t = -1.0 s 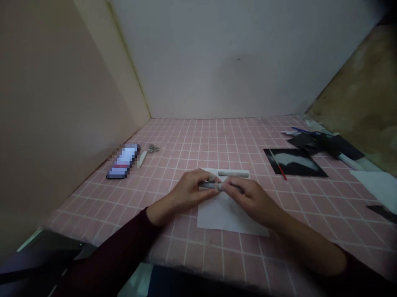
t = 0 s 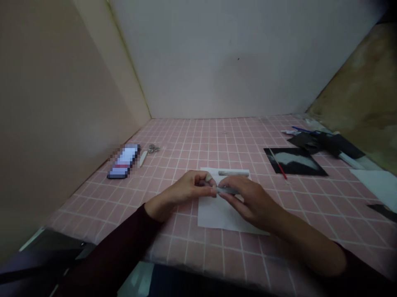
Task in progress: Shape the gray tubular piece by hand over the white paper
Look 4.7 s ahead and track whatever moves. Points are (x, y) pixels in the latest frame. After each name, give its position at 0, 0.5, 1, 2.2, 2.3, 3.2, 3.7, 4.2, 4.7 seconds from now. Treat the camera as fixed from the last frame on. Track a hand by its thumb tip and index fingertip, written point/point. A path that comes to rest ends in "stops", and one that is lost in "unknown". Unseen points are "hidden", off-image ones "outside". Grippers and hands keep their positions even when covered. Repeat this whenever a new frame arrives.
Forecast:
gray rolled paper tube: (222, 190) (231, 179) (222, 189) (231, 179) (231, 179) (229, 177) (228, 180) (228, 182) (221, 186)
left hand: (217, 188)/(212, 184) (216, 187)/(212, 182) (220, 192)/(215, 185) (213, 183)/(213, 177) (214, 185)/(211, 176) (210, 178)/(210, 169) (210, 180)/(211, 174) (214, 187)/(215, 180) (216, 187)/(217, 181)
right hand: (228, 189)/(226, 186) (232, 185)/(231, 184) (230, 185)/(233, 191) (237, 176)/(245, 188) (238, 175)/(245, 186) (239, 183)/(231, 177) (241, 187)/(227, 183) (233, 179)/(234, 190) (228, 183)/(231, 194)

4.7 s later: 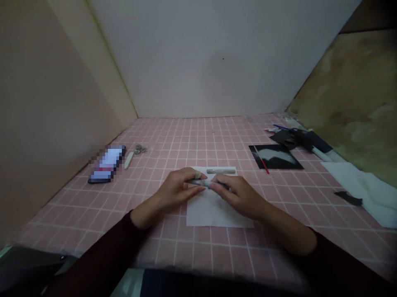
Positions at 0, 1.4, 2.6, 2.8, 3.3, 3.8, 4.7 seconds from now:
gray rolled paper tube: (208, 184) (209, 183) (209, 188) (216, 176) (208, 187) (219, 176) (216, 177)
right hand: (215, 181)/(218, 191) (215, 180)/(217, 193) (216, 186)/(212, 183) (219, 182)/(216, 178) (216, 182)/(219, 187) (220, 173)/(231, 188) (220, 183)/(217, 182)

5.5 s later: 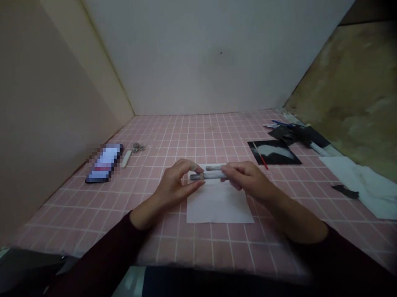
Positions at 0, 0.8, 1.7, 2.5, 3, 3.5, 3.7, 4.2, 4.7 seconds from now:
gray rolled paper tube: (213, 176) (213, 181) (211, 177) (212, 180) (215, 174) (212, 184) (214, 177) stops
right hand: (220, 168)/(224, 184) (217, 181)/(215, 178) (218, 169)/(224, 186) (219, 179)/(215, 176) (217, 171)/(224, 184) (215, 176)/(224, 188) (217, 176)/(219, 182) (218, 179)/(214, 176) (219, 170)/(224, 184)

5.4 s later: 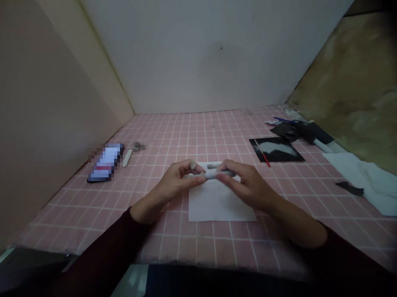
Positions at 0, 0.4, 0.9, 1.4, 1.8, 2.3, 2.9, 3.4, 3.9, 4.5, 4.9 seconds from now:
gray rolled paper tube: (213, 175) (212, 179) (220, 170) (210, 181) (213, 175) (215, 174) (219, 170) (215, 171) (210, 172) stops
left hand: (206, 179)/(202, 175) (203, 177)/(202, 178) (206, 180)/(202, 173) (205, 182)/(204, 176) (205, 177)/(202, 176) (205, 180)/(202, 173) (202, 176)/(197, 169) (199, 171)/(195, 163) (202, 174)/(199, 164) (207, 178)/(202, 171) (205, 172)/(201, 167)
right hand: (220, 173)/(223, 179) (220, 177)/(218, 175) (222, 167)/(229, 180) (219, 172)/(224, 184) (220, 177)/(218, 175) (221, 170)/(222, 177) (225, 167)/(230, 181) (222, 170)/(229, 184) (216, 169)/(217, 181) (213, 171)/(211, 186) (213, 169)/(213, 186)

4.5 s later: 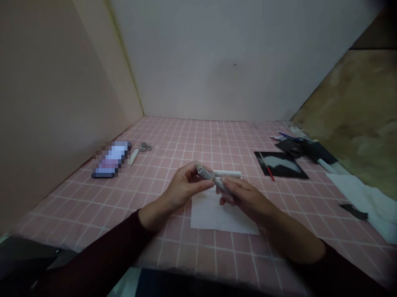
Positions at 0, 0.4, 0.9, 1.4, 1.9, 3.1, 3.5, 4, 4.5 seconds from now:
left hand: (217, 185)/(211, 177) (214, 179)/(209, 173) (214, 178)/(210, 173) (214, 180)/(211, 173) (213, 179)/(211, 171) (213, 177)/(209, 170) (214, 178)/(211, 172) stops

